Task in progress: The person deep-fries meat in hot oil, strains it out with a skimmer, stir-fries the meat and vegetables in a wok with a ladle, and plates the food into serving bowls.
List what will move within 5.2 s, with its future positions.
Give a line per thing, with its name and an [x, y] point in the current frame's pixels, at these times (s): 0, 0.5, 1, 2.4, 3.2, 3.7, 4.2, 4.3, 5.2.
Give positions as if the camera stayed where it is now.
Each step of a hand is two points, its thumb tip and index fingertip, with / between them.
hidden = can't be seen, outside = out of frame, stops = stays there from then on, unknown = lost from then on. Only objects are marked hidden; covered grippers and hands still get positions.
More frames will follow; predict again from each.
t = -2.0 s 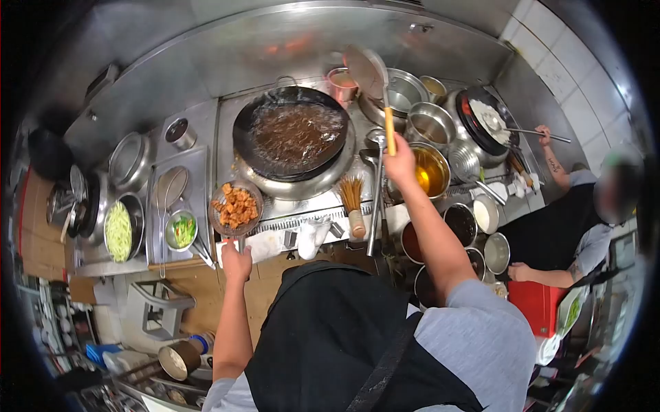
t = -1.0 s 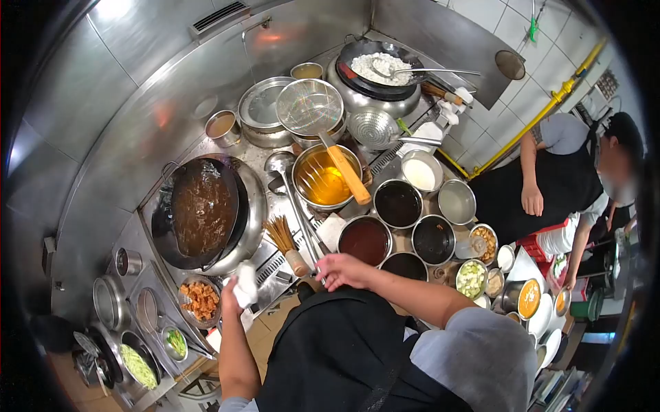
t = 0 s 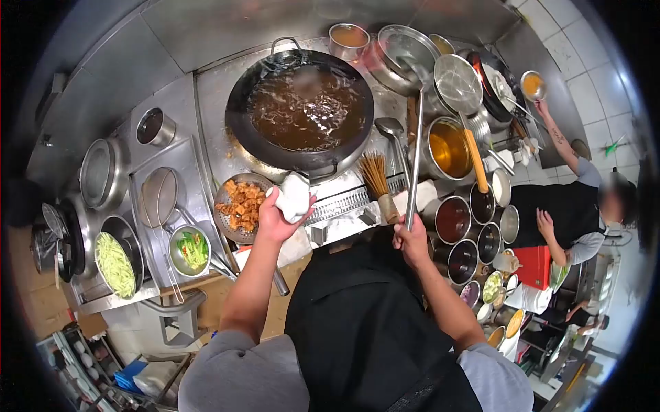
black wok: [300, 111] [299, 110] [299, 108] [428, 71] [446, 53] [460, 45] [483, 42] [490, 44] [523, 83]
long steel ladle: [418, 139] [363, 74] [330, 60] [449, 40] [461, 39] [467, 36] [491, 49] [499, 55] [518, 110]
white cloth: [293, 197] [315, 181] [320, 180] [438, 132] [461, 108] [475, 105] [481, 82] [483, 83] [503, 90]
left hand: [276, 186]/[301, 185] [311, 164]/[321, 165] [314, 166]/[318, 164] [414, 111]/[413, 112] [430, 87]/[430, 88] [442, 87]/[439, 82] [453, 82]/[447, 73] [453, 83]/[445, 72] [465, 86]/[460, 62]
right hand: [396, 225]/[399, 218] [381, 141]/[385, 111] [379, 96]/[359, 70] [505, 89]/[497, 75] [510, 80]/[503, 68] [516, 84]/[511, 77] [529, 102]/[530, 81] [531, 108]/[534, 89] [528, 159]/[533, 146]

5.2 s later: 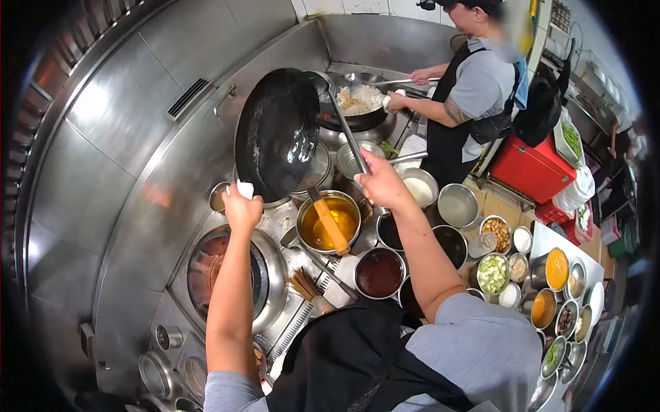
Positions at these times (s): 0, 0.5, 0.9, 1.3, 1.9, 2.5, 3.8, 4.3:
black wok: [277, 134] [285, 137] [262, 136] [214, 170] [216, 242] [223, 282] stops
long steel ladle: [343, 122] [356, 142] [326, 137] [234, 154] [318, 177] [260, 298] [279, 355] [268, 325]
white cloth: [244, 191] [247, 199] [224, 201] [212, 245] [227, 302] [255, 320] [302, 339] [302, 339]
small steel bowl: [225, 400] [225, 400] [225, 400] [225, 400] [225, 400] [225, 400] [225, 400] [189, 331]
chopped green vegetables and aromatics: [227, 398] [227, 398] [227, 398] [227, 398] [227, 398] [227, 398] [231, 392] [202, 311]
left hand: [254, 197]/[236, 185] [256, 207]/[243, 192] [233, 205]/[220, 195] [204, 238]/[197, 232] [218, 297]/[214, 295] [242, 318]/[245, 317] [233, 406]/[232, 405] [191, 344]/[189, 343]
right hand: [357, 178]/[360, 151] [357, 197]/[370, 171] [326, 191]/[335, 162] [314, 196]/[291, 174] [410, 207]/[382, 194] [329, 318]/[305, 304] [340, 402]/[331, 381] [334, 375]/[324, 354]

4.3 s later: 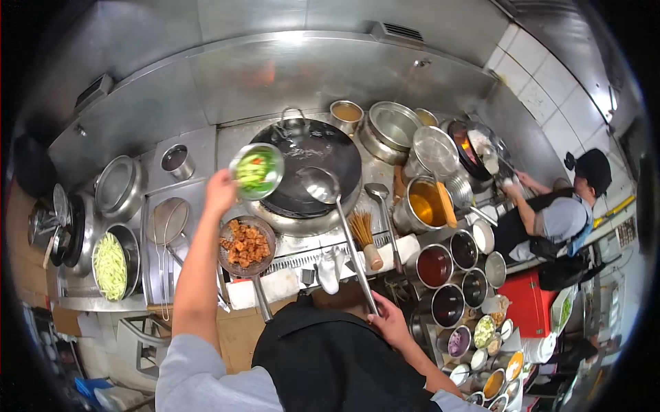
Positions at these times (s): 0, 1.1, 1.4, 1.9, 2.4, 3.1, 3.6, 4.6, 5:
long steel ladle: [348, 232] [363, 199] [304, 221] [235, 400] outside [349, 219] [371, 206] [366, 183] [338, 200]
perforated steel strainer: [246, 246] [246, 246] [246, 246] [246, 246] [246, 246] [246, 246] [222, 226] [236, 247] [250, 244]
small steel bowl: [257, 171] [247, 197] [192, 307] outside outside hidden hidden hidden hidden
fried meat pieces: [245, 244] [245, 244] [245, 244] [245, 244] [245, 244] [245, 244] [226, 220] [301, 172] [309, 183]
chopped green vegetables and aromatics: [254, 171] [300, 176] [302, 172] [302, 172] [302, 172] [302, 172] [302, 172] [302, 172] [312, 167]
left hand: [234, 184]/[233, 181] [243, 222]/[240, 228] [203, 324]/[206, 331] outside outside [247, 302]/[257, 306] [261, 306]/[258, 301] [272, 303]/[263, 299] [317, 282]/[297, 257]
right hand: [370, 317]/[373, 293] [407, 257]/[403, 238] [377, 274]/[373, 268] [316, 373]/[315, 371] outside [409, 269]/[400, 246] [413, 252]/[407, 235] [379, 219]/[377, 202] [395, 229]/[380, 213]

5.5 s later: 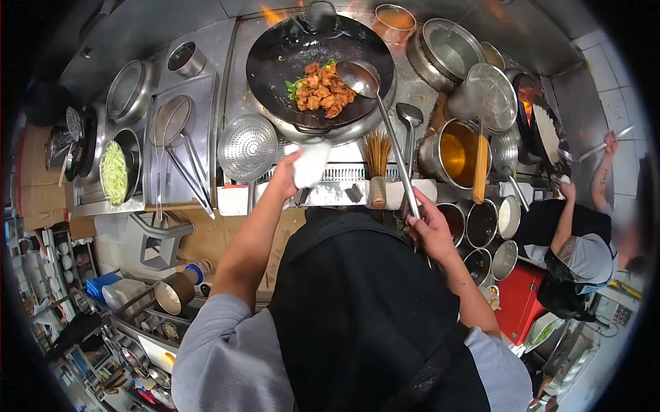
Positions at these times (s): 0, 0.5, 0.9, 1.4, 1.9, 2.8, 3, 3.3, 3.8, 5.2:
black wok: [320, 72] [320, 80] [321, 78] [312, 105] [318, 90] [310, 90] [317, 76] [317, 86] [320, 66] [315, 75]
long steel ladle: [392, 139] [412, 196] [382, 162] [413, 225] [378, 158] [399, 198] [371, 163] [361, 133] [360, 155] [416, 122]
white cloth: [310, 165] [327, 158] [330, 147] [324, 178] [323, 174] [318, 165] [319, 145] [312, 168] [307, 132] [301, 154]
fried meat pieces: [324, 90] [335, 85] [334, 81] [311, 116] [323, 53] [298, 95] [309, 86] [318, 36] [313, 71] [312, 77]
chopped green vegetables and aromatics: [295, 89] [296, 90] [292, 86] [295, 97] [320, 32] [299, 81] [301, 94] [323, 26] [314, 58] [320, 67]
left hand: [300, 151]/[315, 151] [321, 140]/[326, 141] [324, 133]/[331, 133] [317, 156]/[325, 159] [319, 159]/[328, 159] [311, 146]/[315, 145] [314, 131]/[319, 133] [309, 155]/[312, 150] [296, 114]/[307, 117] [299, 139]/[307, 139]
right hand: [410, 220]/[413, 190] [460, 272]/[456, 231] [420, 214]/[411, 181] [467, 293]/[458, 260] [419, 224]/[415, 190] [467, 280]/[457, 246] [422, 232]/[418, 206] [396, 223]/[398, 191] [376, 224]/[383, 201] [411, 245]/[433, 201]

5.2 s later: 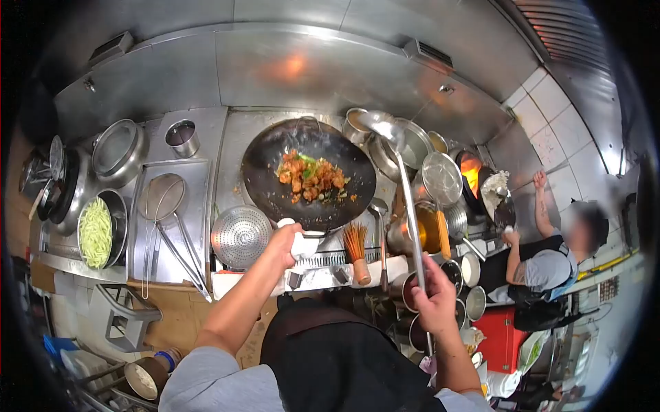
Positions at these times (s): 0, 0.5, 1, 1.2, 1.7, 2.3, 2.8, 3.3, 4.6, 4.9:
black wok: [308, 174] [307, 175] [294, 212] [295, 214] [305, 213] [291, 210] [312, 180] [325, 258] outside [308, 410]
long steel ladle: [408, 206] [348, 237] [367, 227] [363, 230] [373, 234] [335, 235] [376, 250] [389, 382] outside outside
white cloth: [300, 242] [299, 259] [286, 294] [287, 294] [296, 290] [274, 287] [283, 249] [260, 325] [236, 411] [236, 396]
fried meat pieces: [310, 176] [305, 165] [293, 217] [299, 220] [314, 219] [290, 212] [315, 179] [332, 253] outside outside
chopped green vegetables and aromatics: [307, 167] [313, 168] [313, 156] [311, 173] [314, 171] [293, 190] [310, 174] [327, 233] outside outside
left hand: [301, 228]/[307, 229] [298, 247]/[297, 244] [289, 279]/[291, 276] [289, 281]/[294, 278] [296, 278]/[297, 275] [277, 272]/[287, 272] [287, 233]/[288, 237] [266, 313]/[272, 306] outside [252, 398]/[251, 396]
right hand: [417, 288]/[426, 255] [366, 269]/[355, 251] [401, 269]/[383, 249] [395, 261]/[377, 248] [401, 277]/[387, 253] [349, 304]/[351, 273] [352, 310]/[373, 285] outside/[365, 408] outside outside

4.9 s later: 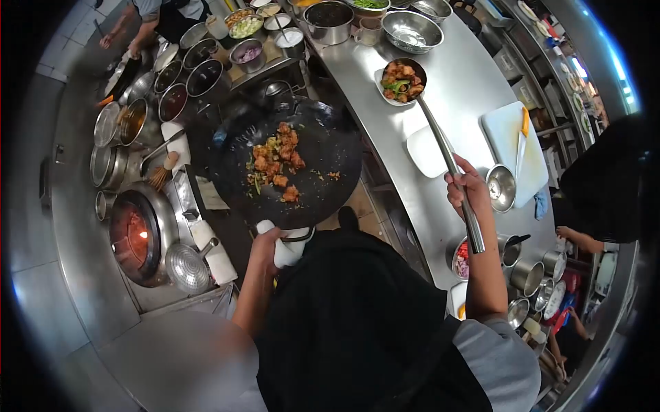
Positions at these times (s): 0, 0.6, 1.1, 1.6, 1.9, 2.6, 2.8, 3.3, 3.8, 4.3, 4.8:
black wok: [285, 165] [270, 166] [264, 173] [268, 160] [254, 98] [263, 127] [265, 113] [268, 176] [287, 156] [281, 168] [275, 172]
long steel ladle: [441, 144] [433, 138] [437, 135] [412, 146] [324, 144] [393, 164] [350, 156] [320, 219] [438, 224] [444, 221] [343, 188]
white cloth: [289, 248] [266, 244] [258, 249] [258, 245] [252, 163] [258, 216] [269, 229] [257, 245] [257, 232] [254, 238] [258, 247]
fried meat pieces: [276, 162] [266, 164] [263, 173] [267, 166] [272, 95] [279, 100] [272, 77] [280, 153] [441, 144] [426, 151] [426, 151]
left hand: [283, 231]/[287, 231] [264, 232]/[266, 228] [256, 235]/[261, 230] [251, 225]/[259, 230] [249, 153]/[264, 152] [253, 199]/[267, 195] [269, 212]/[269, 204] [253, 228]/[262, 226] [258, 217]/[267, 212] [256, 221]/[261, 218] [258, 231]/[263, 225]
right hand: [458, 178]/[452, 155] [431, 180]/[439, 157] [435, 174]/[441, 153] [419, 221]/[421, 184] [343, 222]/[346, 186] [394, 260]/[411, 213] [359, 226]/[367, 186] [358, 255]/[343, 234] [430, 267]/[442, 240] [422, 273]/[442, 248] [362, 236]/[358, 207]

